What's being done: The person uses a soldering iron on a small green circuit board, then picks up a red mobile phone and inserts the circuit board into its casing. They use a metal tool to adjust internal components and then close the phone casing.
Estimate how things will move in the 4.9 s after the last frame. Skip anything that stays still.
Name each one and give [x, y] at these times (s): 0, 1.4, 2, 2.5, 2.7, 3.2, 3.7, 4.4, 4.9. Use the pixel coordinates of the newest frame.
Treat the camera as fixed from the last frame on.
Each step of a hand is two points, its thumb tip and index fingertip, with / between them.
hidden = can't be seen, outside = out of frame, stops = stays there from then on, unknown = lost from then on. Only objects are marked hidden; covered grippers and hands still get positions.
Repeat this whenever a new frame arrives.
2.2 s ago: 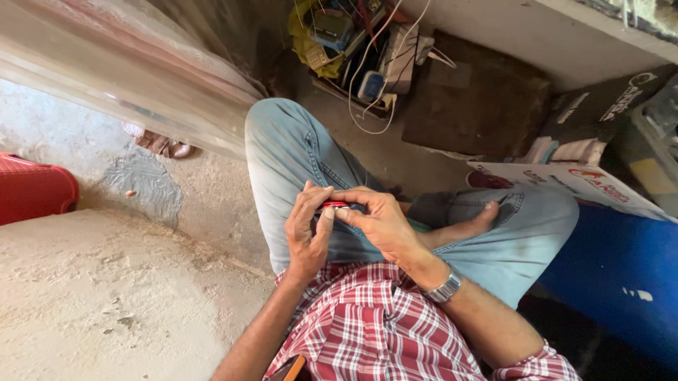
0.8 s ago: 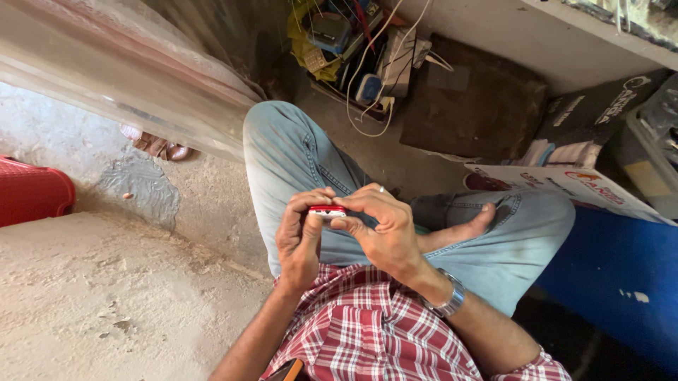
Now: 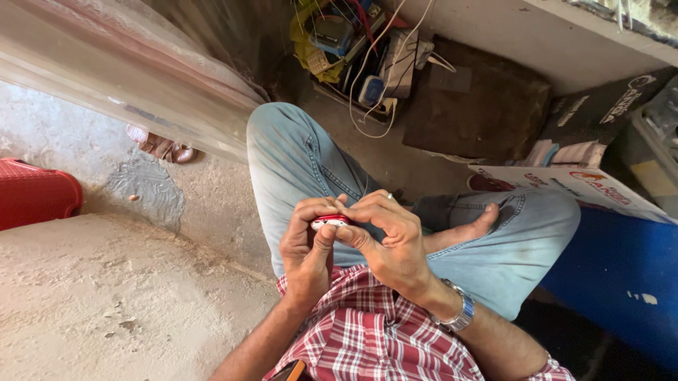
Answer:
red and white mobile phone: [332, 222] [346, 224] [350, 223] [353, 223] [355, 222] [355, 224] [361, 219] stops
left hand: [335, 228]/[333, 214] [343, 230]/[343, 216] [338, 235]/[346, 209] [342, 229]/[346, 212] [341, 229]/[346, 213] [345, 232]/[347, 214] [325, 226]/[334, 209] [336, 230]/[342, 211] [341, 240]/[343, 217]
right hand: [336, 233]/[342, 214] [343, 233]/[353, 215] [351, 233]/[360, 212] [351, 232]/[360, 213] [350, 234]/[361, 213] [350, 234]/[362, 216] [367, 242]/[387, 201] [373, 228]/[385, 208] [375, 228]/[385, 209]

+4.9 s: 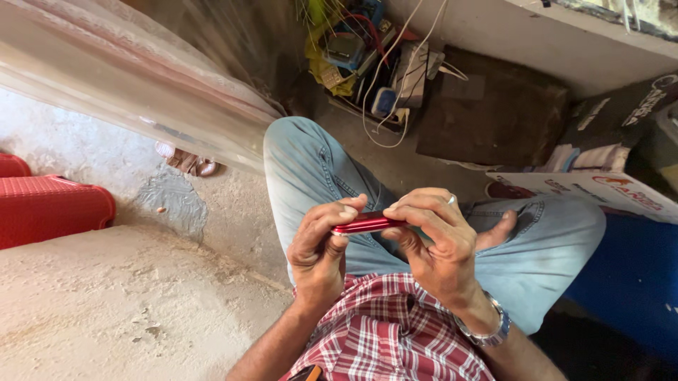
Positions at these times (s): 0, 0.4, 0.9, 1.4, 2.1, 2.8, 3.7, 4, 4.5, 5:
red and white mobile phone: [367, 223] [366, 223] [378, 226] [384, 222] [402, 220] [403, 220] [404, 223] [407, 224] [413, 222] [417, 204]
left hand: [348, 241]/[350, 218] [348, 242]/[352, 219] [383, 242]/[376, 216] [391, 228]/[385, 209] [407, 227]/[406, 203] [404, 226]/[402, 204] [402, 225]/[402, 203] [405, 224]/[404, 204] [405, 220]/[406, 206] [404, 207]/[415, 193]
right hand: [381, 229]/[390, 210] [377, 230]/[388, 209] [388, 239]/[385, 210] [397, 230]/[395, 210] [418, 234]/[415, 212] [421, 232]/[416, 212] [423, 229]/[415, 214] [422, 228]/[418, 214] [430, 224]/[425, 209] [424, 221]/[438, 204]

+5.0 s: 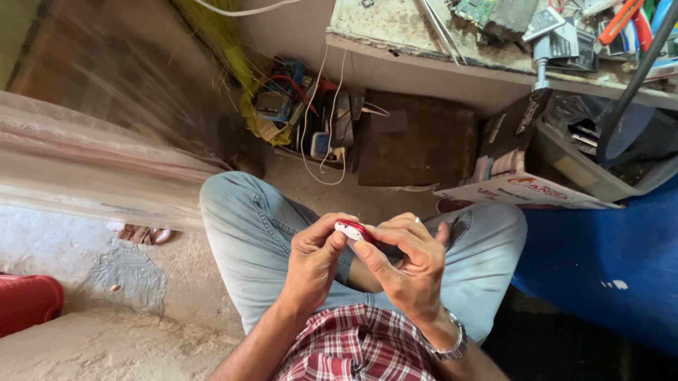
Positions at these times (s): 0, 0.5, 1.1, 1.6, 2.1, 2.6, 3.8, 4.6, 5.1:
red and white mobile phone: [352, 232] [352, 238] [357, 262] [348, 272] [348, 196] [320, 199] [347, 206] [347, 190] [348, 189]
black and white phone battery: hidden hidden hidden hidden hidden hidden [557, 104] [374, 214] [356, 206]
left hand: [342, 236]/[352, 221] [344, 238]/[347, 225] [350, 230]/[353, 229] [352, 248]/[349, 243] [367, 213]/[364, 183] [328, 214]/[332, 197] [347, 226]/[344, 189] [349, 217]/[349, 193] [340, 220]/[347, 190]
right hand: [358, 247]/[367, 229] [360, 243]/[366, 228] [373, 235]/[364, 227] [367, 254]/[360, 243] [384, 214]/[377, 210] [524, 114]/[522, 114] [561, 116]/[564, 93] [385, 223]/[385, 201] [365, 230]/[368, 206]

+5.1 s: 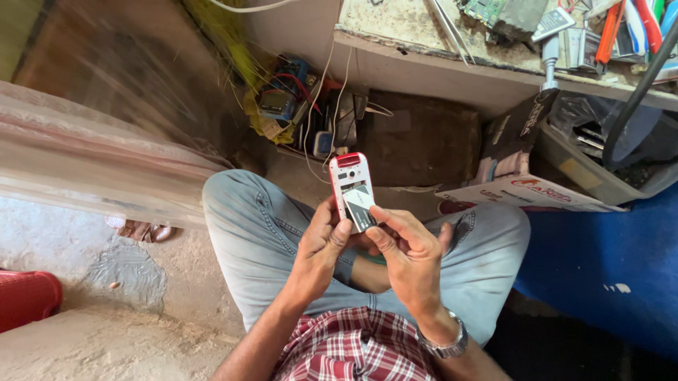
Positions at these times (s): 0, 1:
red and white mobile phone: [353, 192] [362, 210]
black and white phone battery: [360, 208] [365, 221]
left hand: [344, 223]/[351, 193] [355, 243]/[354, 206]
right hand: [370, 233]/[372, 209] [366, 231]/[372, 223]

